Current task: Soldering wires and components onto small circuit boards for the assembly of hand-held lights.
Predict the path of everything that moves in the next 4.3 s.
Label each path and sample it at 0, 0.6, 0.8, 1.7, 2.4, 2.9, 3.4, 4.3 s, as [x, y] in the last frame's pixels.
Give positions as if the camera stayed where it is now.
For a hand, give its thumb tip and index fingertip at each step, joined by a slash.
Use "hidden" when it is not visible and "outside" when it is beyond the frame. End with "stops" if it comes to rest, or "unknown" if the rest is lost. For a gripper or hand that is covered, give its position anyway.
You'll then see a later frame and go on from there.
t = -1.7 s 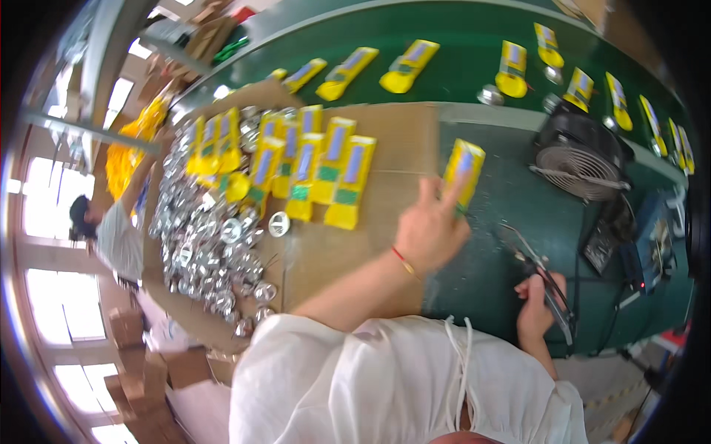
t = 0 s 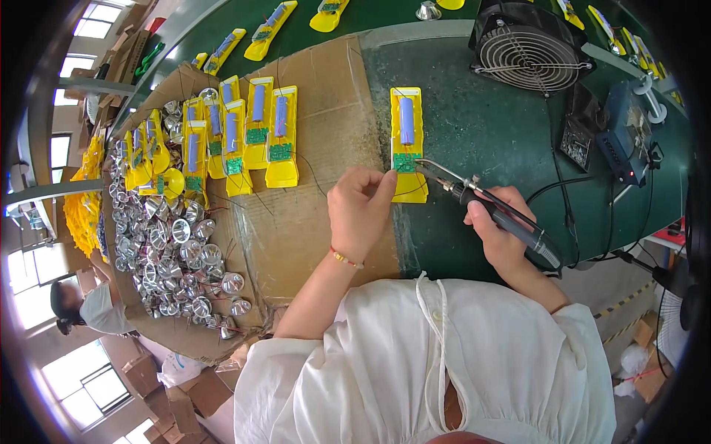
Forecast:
left hand: [389, 176]/[382, 184] [394, 175]/[385, 184] [393, 178]/[384, 186] [386, 178]/[378, 184] [391, 178]/[384, 188] [394, 179]/[389, 189] [395, 179]/[390, 189] [402, 184]/[395, 180]

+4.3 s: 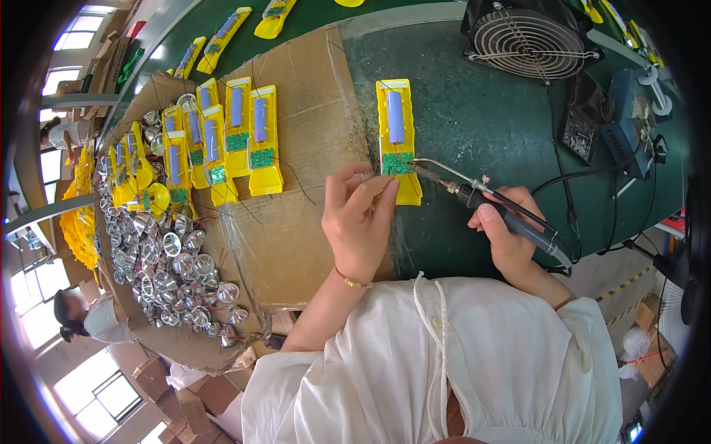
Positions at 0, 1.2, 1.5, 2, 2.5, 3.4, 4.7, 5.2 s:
soldering iron with solder feed tube: [497, 212] [493, 214] [505, 207] [524, 199] [518, 200] [526, 188] [502, 211] [507, 209]
yellow light housing with battery and circuit board: [277, 12] [277, 12] [277, 12] [277, 12] outside [410, 147] stops
silver reflector cup with wires: hidden hidden hidden hidden hidden [195, 242] [421, 227] [421, 227]
left hand: [394, 185]/[387, 181] [394, 181]/[388, 179] [396, 181]/[389, 182] [379, 194]/[373, 189] outside [218, 249]/[209, 245] [407, 191]/[397, 192] [405, 191]/[397, 192]
right hand: [485, 204]/[490, 193] [477, 210]/[483, 199] [494, 203]/[499, 191] [513, 193]/[517, 185] [505, 192]/[510, 189] [519, 179]/[518, 172] [483, 204]/[489, 196] [492, 203]/[496, 194]

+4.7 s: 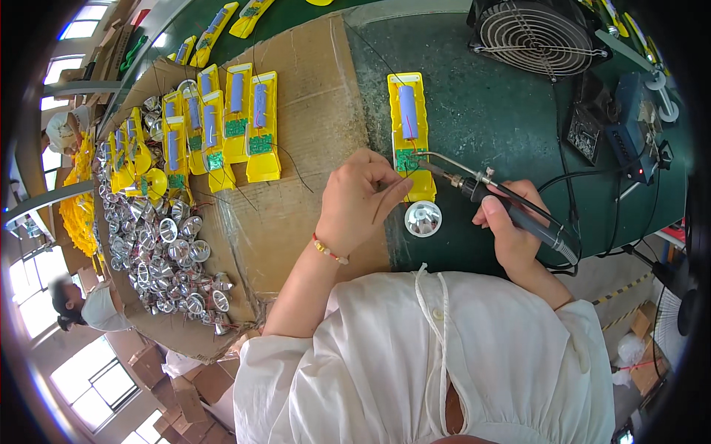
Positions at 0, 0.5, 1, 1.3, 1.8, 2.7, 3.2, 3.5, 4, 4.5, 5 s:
soldering iron with solder feed tube: [503, 206] [509, 204] [511, 207] [513, 206] [514, 208] [515, 212] [521, 199] [517, 196] [503, 179] [468, 193] [469, 227]
yellow light housing with battery and circuit board: [411, 137] [411, 137] [411, 137] [411, 137] [411, 137] [411, 137] [418, 24] outside stops
yellow light housing with battery and circuit board: [252, 14] [252, 14] [252, 14] [252, 14] [252, 14] [252, 14] [252, 14] outside [333, 141] [340, 153] [340, 153]
silver reflector cup with wires: [422, 219] [422, 219] [422, 219] [405, 218] hidden hidden [407, 80] outside stops
left hand: [407, 181]/[397, 182] [405, 181]/[397, 182] [402, 181]/[394, 182] [384, 179]/[371, 168] [401, 179]/[379, 140] [402, 173]/[383, 147] [398, 46]/[389, 51] outside [331, 186]/[324, 185] [232, 267]/[213, 271] [290, 204]/[286, 203]
right hand: [484, 198]/[490, 190] [493, 198]/[498, 189] [498, 199]/[502, 191] [500, 200]/[505, 191] unknown

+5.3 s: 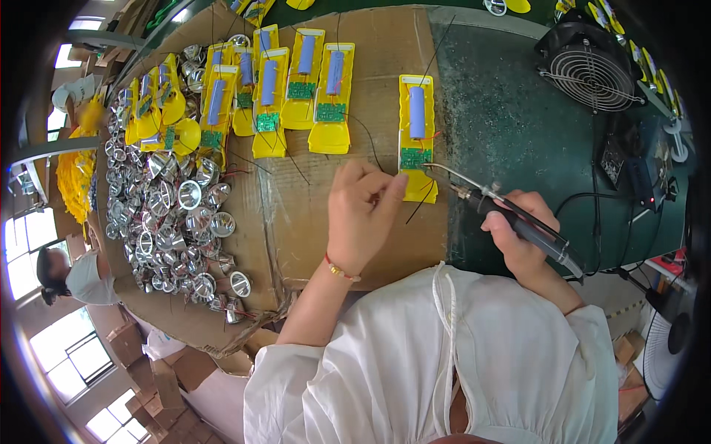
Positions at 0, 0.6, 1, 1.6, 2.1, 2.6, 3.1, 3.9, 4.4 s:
soldering iron with solder feed tube: [508, 216] [509, 202] [520, 207] [526, 213] [513, 215] [520, 213] [533, 207] [541, 199] [550, 181]
yellow light housing with battery and circuit board: outside outside outside outside outside outside outside outside [409, 123]
silver reflector cup with wires: hidden hidden hidden [384, 198] [386, 197] [384, 197] [388, 192] outside outside
left hand: [402, 179]/[396, 186] [410, 178]/[402, 185] [405, 175]/[398, 178] [378, 170]/[377, 169] [405, 183]/[400, 183] [405, 182]/[401, 183] [403, 183]/[398, 184] outside [433, 179]/[403, 143]
right hand: [495, 214]/[504, 205] [493, 195]/[497, 188] [508, 199]/[511, 190] [511, 204]/[514, 195] [493, 207]/[501, 198] [499, 209]/[507, 198] [519, 200]/[523, 190] [523, 187]/[528, 184] [540, 173]/[539, 167]

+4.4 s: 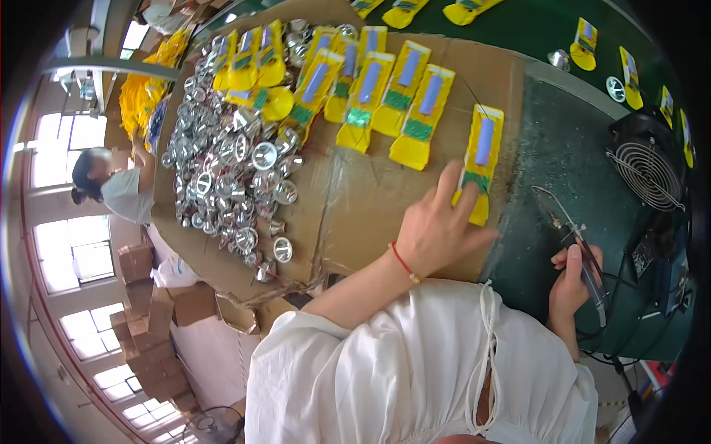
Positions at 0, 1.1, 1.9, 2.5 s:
soldering iron with solder feed tube: [580, 255] [534, 275] [539, 256] [543, 261]
left hand: [483, 220]/[468, 180] [447, 203]/[443, 201] [456, 200]/[450, 201] [455, 204]/[451, 200]
right hand: [574, 246]/[575, 240] [519, 261]/[529, 256] [522, 240]/[528, 237] [532, 248]/[536, 244]

